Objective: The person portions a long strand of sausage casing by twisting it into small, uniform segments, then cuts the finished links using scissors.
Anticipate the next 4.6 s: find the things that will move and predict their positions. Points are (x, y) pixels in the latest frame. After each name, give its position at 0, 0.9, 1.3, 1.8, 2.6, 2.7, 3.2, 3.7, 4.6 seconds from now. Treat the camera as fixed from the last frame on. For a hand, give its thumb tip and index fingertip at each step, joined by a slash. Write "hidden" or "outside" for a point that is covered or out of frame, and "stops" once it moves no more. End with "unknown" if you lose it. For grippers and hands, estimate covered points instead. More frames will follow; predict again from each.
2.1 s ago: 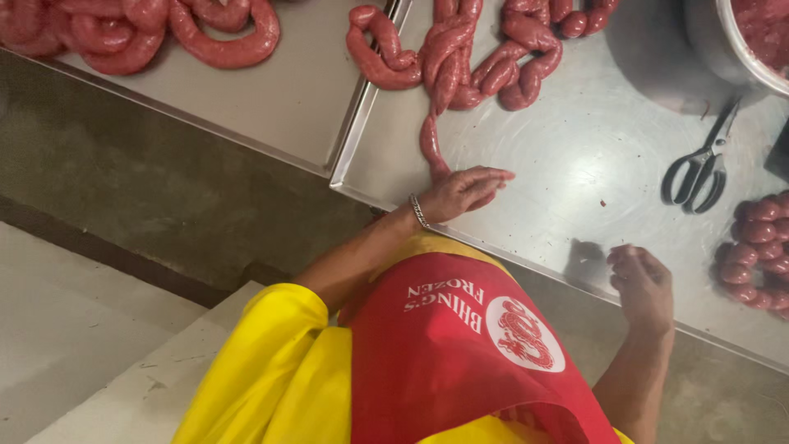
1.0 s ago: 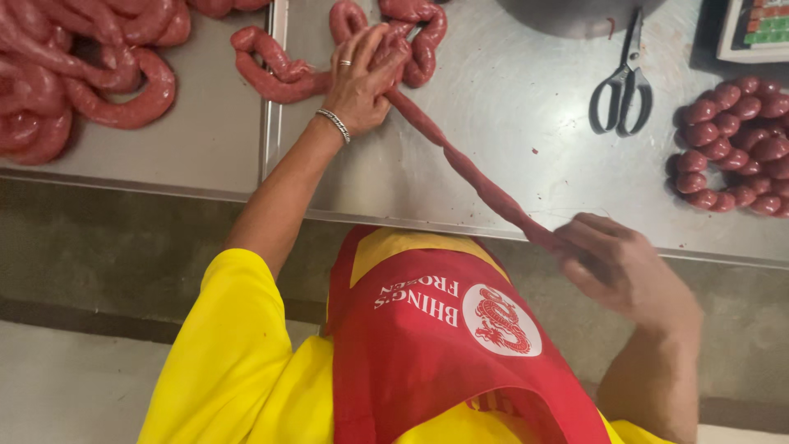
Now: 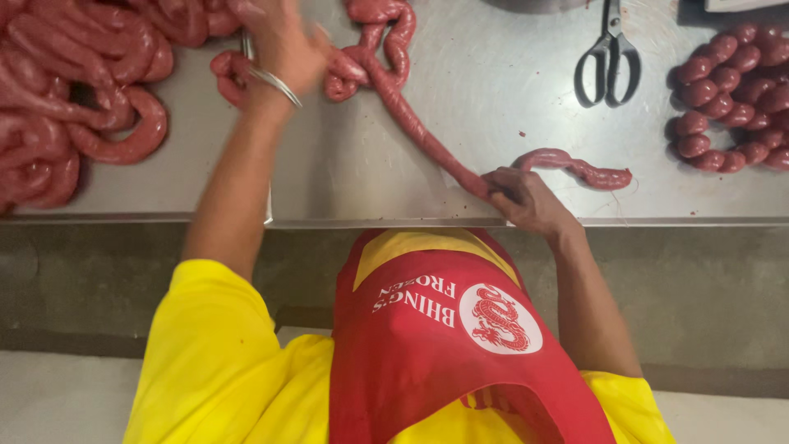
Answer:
long sausage strand: (401, 111) (302, 159) (268, 165) (261, 158) (279, 171) (282, 167) (280, 161) (282, 163) (250, 155)
right hand: (492, 196)/(479, 181) (485, 187)/(499, 157) (523, 165)/(528, 150) (298, 221)/(298, 198) (348, 208)/(352, 202) (345, 202)/(350, 196) (356, 187)/(371, 188) (385, 187)/(402, 192) (401, 175)/(405, 171)

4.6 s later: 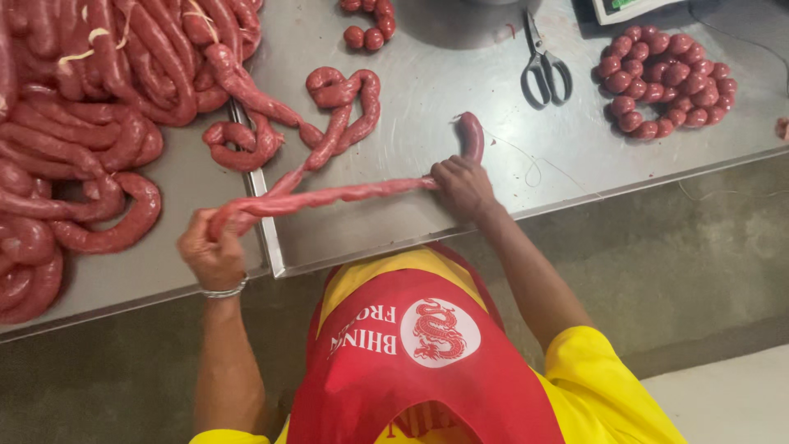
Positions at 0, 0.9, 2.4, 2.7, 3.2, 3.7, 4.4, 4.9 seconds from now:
long sausage strand: (290, 183) (309, 198) (280, 184) (259, 189) (269, 173) (271, 159) (296, 162) (282, 170)
thin white string: (534, 170) (534, 170) (534, 170) (534, 170) (608, 157) (668, 146) (605, 146) (602, 245)
left hand: (240, 209)/(237, 215) (334, 250)/(324, 248) (267, 206)/(246, 190) (412, 194)/(404, 165) (395, 214)/(369, 216) (458, 177)/(446, 166) (473, 145)/(469, 170) (461, 155)/(470, 165)
right hand: (433, 183)/(437, 179) (330, 258)/(302, 215) (391, 204)/(394, 159) (423, 187)/(430, 161) (489, 182)/(491, 172) (659, 158)/(656, 156) (571, 205)/(562, 201) (581, 268)/(575, 276)

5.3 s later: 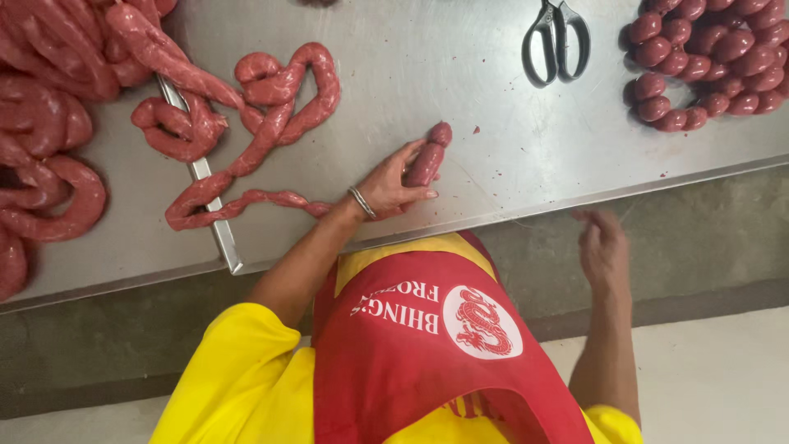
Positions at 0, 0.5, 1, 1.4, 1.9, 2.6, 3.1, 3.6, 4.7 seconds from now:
long sausage strand: (210, 187) (205, 182) (196, 191) (202, 192) (202, 189) (205, 205) (211, 186) (202, 190) (201, 194)
thin white string: (542, 228) (564, 238) (589, 251) (605, 256) (538, 216) (600, 267) (567, 215) (588, 231) (553, 199)
left hand: (431, 181)/(432, 147) (408, 150)/(413, 168) (406, 159)/(414, 173) (385, 146)/(409, 155) (391, 156)/(393, 166) (386, 152)/(401, 171) (391, 173)/(395, 182) (402, 164)/(407, 182) (383, 167)/(384, 194)
right hand: (581, 225)/(567, 217) (420, 189)/(377, 149) (539, 261)/(537, 252) (556, 264)/(553, 270) (407, 213)/(382, 173) (544, 281)/(540, 284) (404, 184)/(391, 146) (572, 264)/(565, 262) (505, 234)/(499, 231)

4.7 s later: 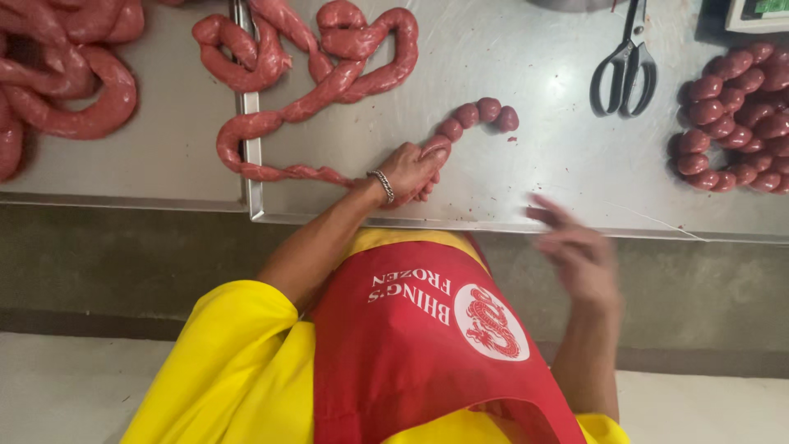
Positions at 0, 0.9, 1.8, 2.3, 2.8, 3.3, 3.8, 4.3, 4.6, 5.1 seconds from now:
thin white string: (641, 218) (646, 218) (588, 297) (616, 224) (614, 262) (616, 286) (608, 227) (614, 251) (594, 300) (600, 284)
left hand: (443, 151)/(433, 179) (430, 169)/(427, 167) (418, 157)/(420, 168) (428, 172)/(429, 188) (430, 165)/(433, 174) (429, 155)/(431, 170) (428, 155)/(431, 165) (435, 146)/(437, 163) (436, 148)/(434, 165) (437, 170)/(440, 178)
right hand: (558, 244)/(552, 240) (573, 157)/(591, 129) (548, 297)/(542, 295) (529, 148)/(536, 122) (576, 270)/(573, 263) (577, 289)/(576, 288) (441, 168)/(430, 115) (602, 265)/(597, 252) (562, 312)/(549, 308) (645, 216)/(644, 201)

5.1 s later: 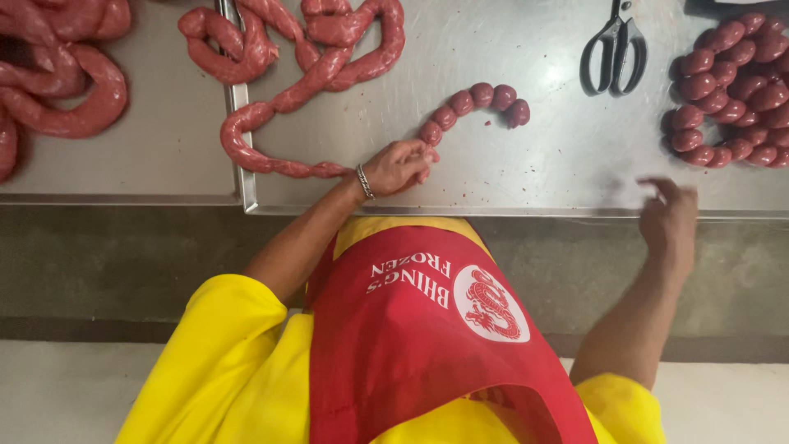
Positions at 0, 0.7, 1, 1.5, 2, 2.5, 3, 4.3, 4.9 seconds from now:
long sausage strand: (250, 116) (248, 124) (242, 126) (245, 123) (250, 124) (266, 123) (269, 126) (271, 146) (270, 141)
thin white string: (595, 265) (606, 231) (635, 243) (598, 288) (612, 219) (566, 220) (562, 319) (626, 243) (591, 304)
left hand: (429, 158)/(432, 166) (433, 132)/(436, 148) (431, 134)/(429, 146) (430, 134)/(424, 128) (413, 151)/(402, 155) (442, 141)/(440, 158) (436, 133)/(438, 151) (413, 140)/(409, 164) (390, 127)/(413, 133)
right hand: (637, 198)/(635, 183) (514, 234)/(507, 212) (550, 277)/(542, 271) (601, 291)/(593, 294) (494, 105)/(505, 74) (462, 205)/(458, 173) (531, 326)/(523, 322) (654, 278)/(650, 253) (577, 316)/(567, 314)

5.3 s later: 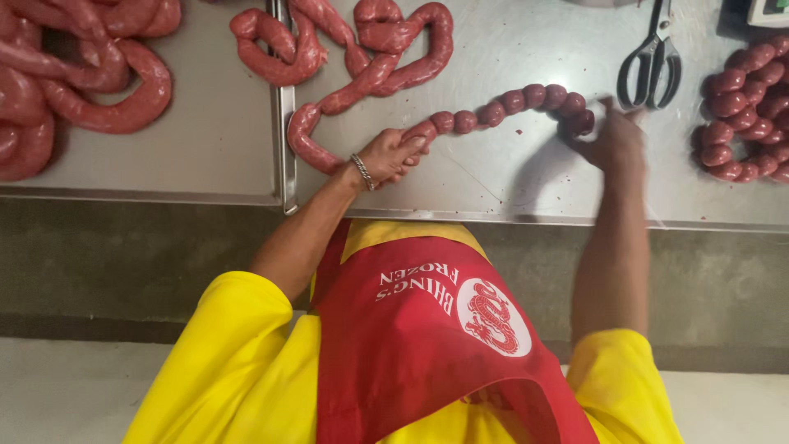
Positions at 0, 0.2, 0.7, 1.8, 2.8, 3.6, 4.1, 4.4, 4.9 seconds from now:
long sausage strand: (302, 138) (306, 141) (306, 138) (316, 148) (351, 168) (377, 175) (368, 173) (338, 168) (354, 169)
thin white string: (493, 195) (597, 214) (642, 304) (591, 281) hidden hidden hidden hidden hidden
left hand: (425, 142)/(426, 153) (426, 139)/(423, 158) (433, 137)/(422, 164) (423, 147)/(420, 156) (463, 173)/(457, 182) (343, 179)/(361, 153) (370, 194)/(353, 165) (358, 182)/(344, 179) (357, 181)/(335, 172)
right hand: (562, 150)/(594, 123) (427, 138)/(405, 96) (745, 341)/(750, 338) (542, 293)/(539, 301) (573, 128)/(582, 101) (598, 175)/(636, 151) (406, 207)/(424, 162) (359, 183)/(361, 160) (382, 162)/(392, 152)

